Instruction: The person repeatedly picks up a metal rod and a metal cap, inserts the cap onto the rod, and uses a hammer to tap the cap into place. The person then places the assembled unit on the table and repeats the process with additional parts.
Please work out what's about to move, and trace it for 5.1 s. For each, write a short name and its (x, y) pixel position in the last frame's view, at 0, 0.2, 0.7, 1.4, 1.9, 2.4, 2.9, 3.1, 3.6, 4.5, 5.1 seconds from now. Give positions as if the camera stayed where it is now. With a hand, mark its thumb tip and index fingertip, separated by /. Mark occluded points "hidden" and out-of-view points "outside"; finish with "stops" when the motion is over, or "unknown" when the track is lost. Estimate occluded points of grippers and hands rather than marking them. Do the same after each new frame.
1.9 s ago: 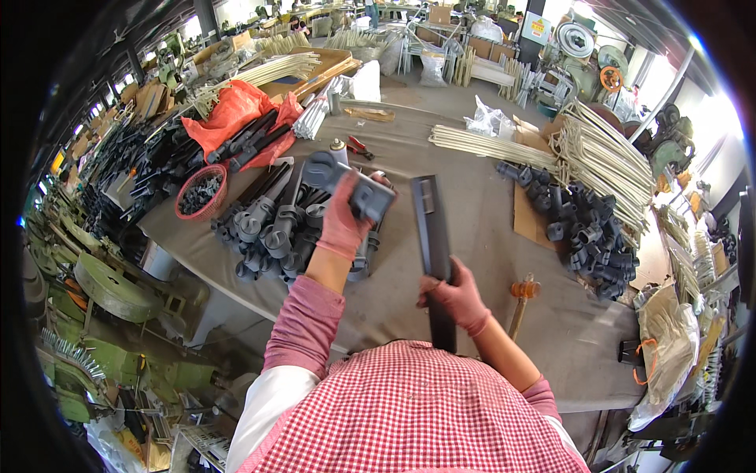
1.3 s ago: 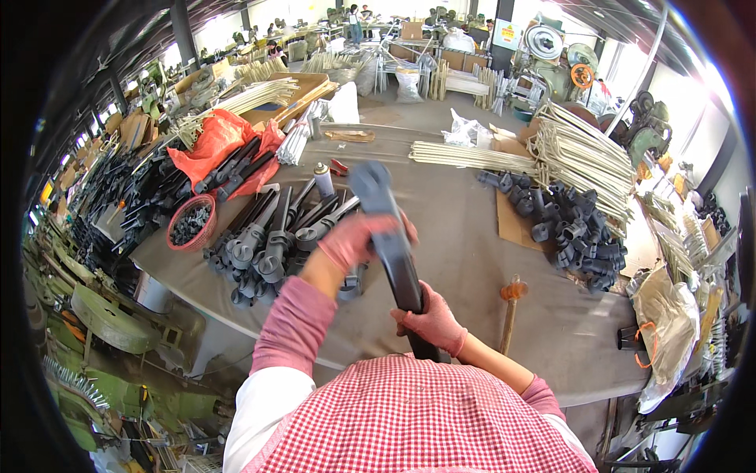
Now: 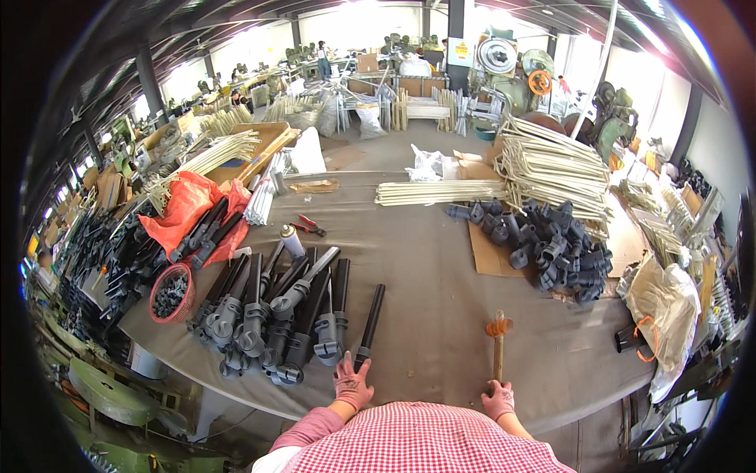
black metal tube: (372, 319) (373, 319) (378, 323) (379, 327) (357, 303) (361, 295) stops
gray plastic joint cap: (360, 361) (359, 364) (369, 368) (375, 374) (351, 348) stops
left hand: (373, 389)/(368, 362) (367, 397)/(365, 369) (376, 396)/(381, 379) (388, 406)/(388, 382) (358, 378)/(350, 356) outside/(329, 472) outside (265, 460)/(264, 455) (241, 446)/(243, 446) (172, 336)/(170, 331) (170, 320)/(170, 317)

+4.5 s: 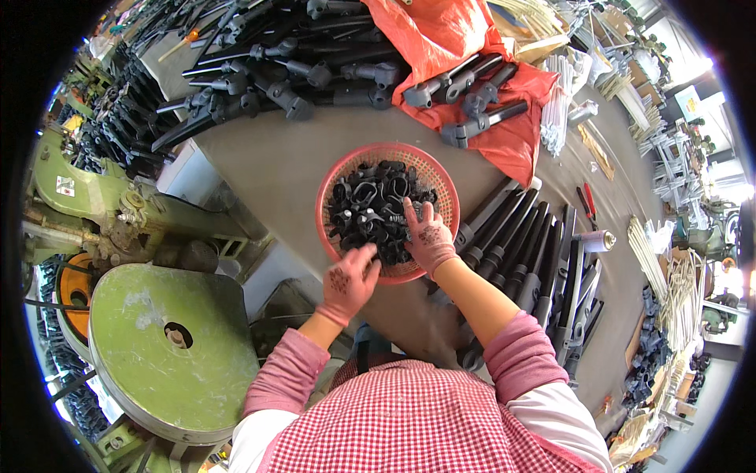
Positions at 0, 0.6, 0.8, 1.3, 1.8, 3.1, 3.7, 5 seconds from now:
small dark U-shaped clip: hidden (372, 216) (377, 203) (366, 185) (393, 213) (383, 195) (401, 200) (414, 324)
bunch of small metal springs: hidden (431, 228) (425, 225) (407, 219) hidden (437, 203) (424, 223) (454, 307)
left hand: (379, 265)/(374, 249) (379, 226)/(377, 214) (386, 216)/(388, 209) (379, 191)/(377, 199) (409, 224)/(409, 210) (388, 197)/(392, 192) (409, 218)/(418, 215) (403, 241)/(403, 234)
right hand: (410, 242)/(409, 200) (423, 207)/(421, 207) (424, 210)/(419, 206) (421, 204)/(419, 208) (420, 221)/(412, 216) (435, 201)/(429, 199) (432, 225)/(424, 218) (455, 301)/(446, 290)

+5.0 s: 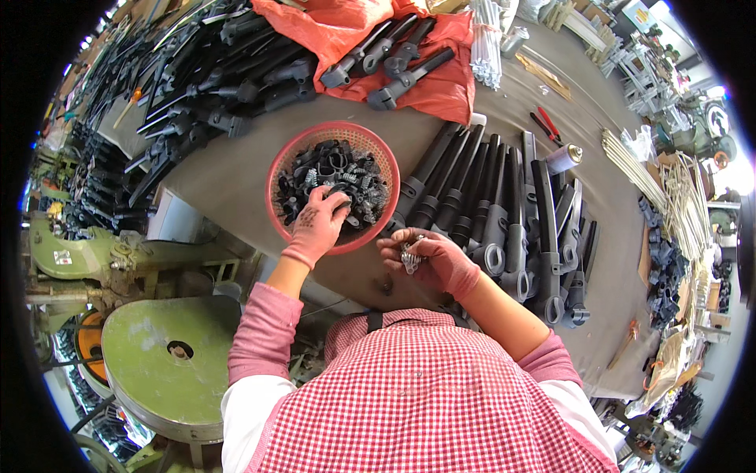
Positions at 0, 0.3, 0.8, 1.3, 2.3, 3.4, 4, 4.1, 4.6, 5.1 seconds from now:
small dark U-shaped clip: (338, 193) (400, 235) (399, 237) (436, 253) (434, 222) (411, 272) (417, 289) (423, 296) stops
small dark U-shaped clip: hidden hidden hidden hidden hidden hidden hidden hidden (381, 202) (388, 223)
bunch of small metal springs: (410, 257) (417, 233) (414, 240) (419, 228) (430, 238) (423, 272) (428, 259) (429, 256) (434, 244) (429, 240)
left hand: (347, 209)/(347, 202) (401, 243)/(397, 226) (391, 229)/(393, 223) (407, 245)/(412, 228) (405, 219)/(410, 219) (401, 260)/(405, 255) (343, 204)/(335, 205) (342, 204)/(337, 206) (391, 222)/(392, 213) (403, 240)/(402, 235)
right hand: (409, 250)/(396, 241) (422, 226)/(413, 210) (419, 229)/(409, 209) (426, 216)/(420, 206) (437, 217)/(431, 219) (407, 272)/(408, 255) (405, 280)/(413, 283) (411, 271)/(411, 281) (435, 226)/(419, 223) (420, 247)/(416, 242)

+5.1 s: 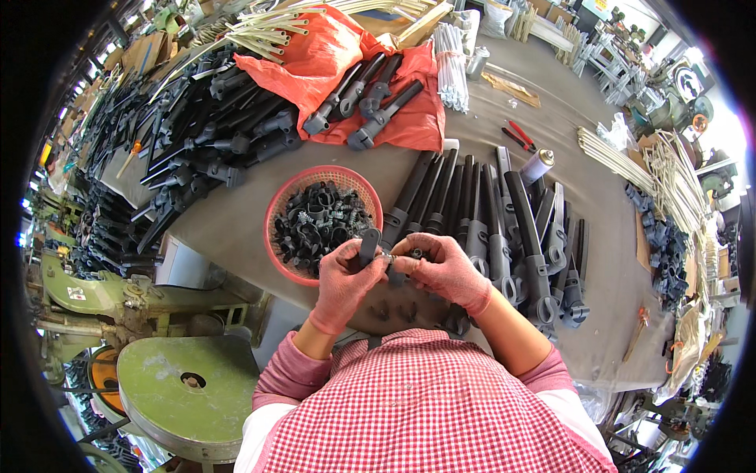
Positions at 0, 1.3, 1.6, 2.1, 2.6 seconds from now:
small dark U-shaped clip: (367, 247) (393, 263) (414, 291) (429, 307) hidden
bunch of small metal springs: (404, 257) (412, 277) (413, 276) stops
left hand: (382, 261)/(381, 256) (386, 274)/(391, 268) (361, 252)/(362, 242) (329, 238)/(330, 237) (341, 220)/(344, 217)
right hand: (396, 264)/(394, 261) (400, 277)/(397, 266) (415, 301)/(422, 292) (426, 305)/(433, 305) (413, 262)/(408, 269)

